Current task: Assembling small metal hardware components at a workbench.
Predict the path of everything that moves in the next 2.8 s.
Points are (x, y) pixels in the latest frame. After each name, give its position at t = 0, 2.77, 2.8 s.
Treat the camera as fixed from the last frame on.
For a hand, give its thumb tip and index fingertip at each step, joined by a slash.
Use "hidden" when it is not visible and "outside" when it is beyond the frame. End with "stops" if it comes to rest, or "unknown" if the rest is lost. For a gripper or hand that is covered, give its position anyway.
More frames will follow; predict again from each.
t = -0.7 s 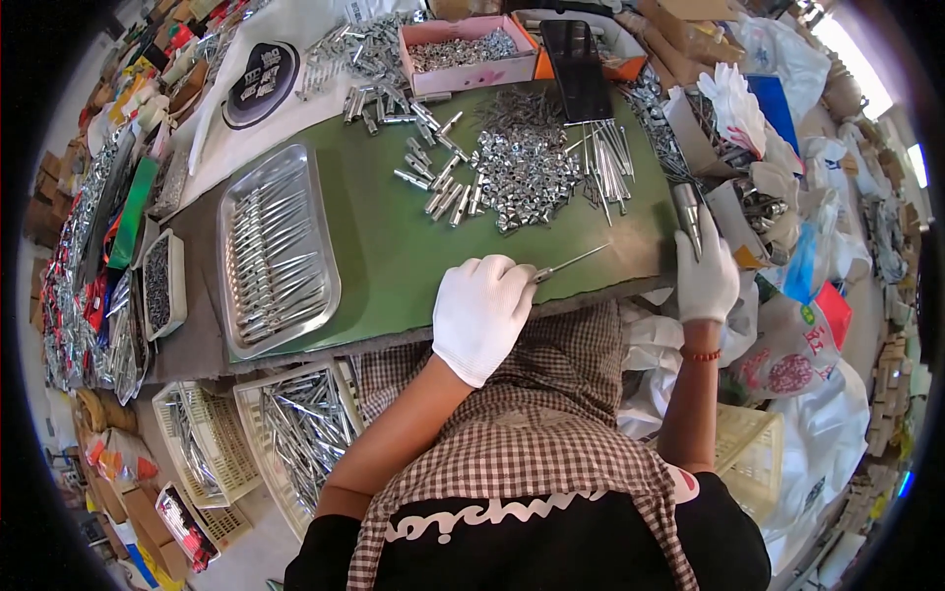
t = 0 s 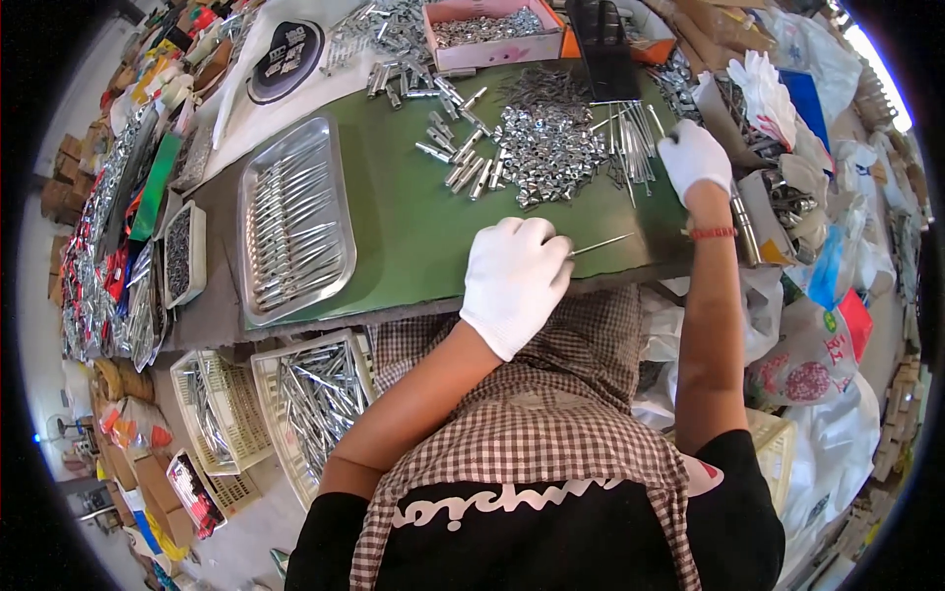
right hand: (666, 138)/(675, 136) (613, 236)/(613, 230) (618, 228)/(618, 222)

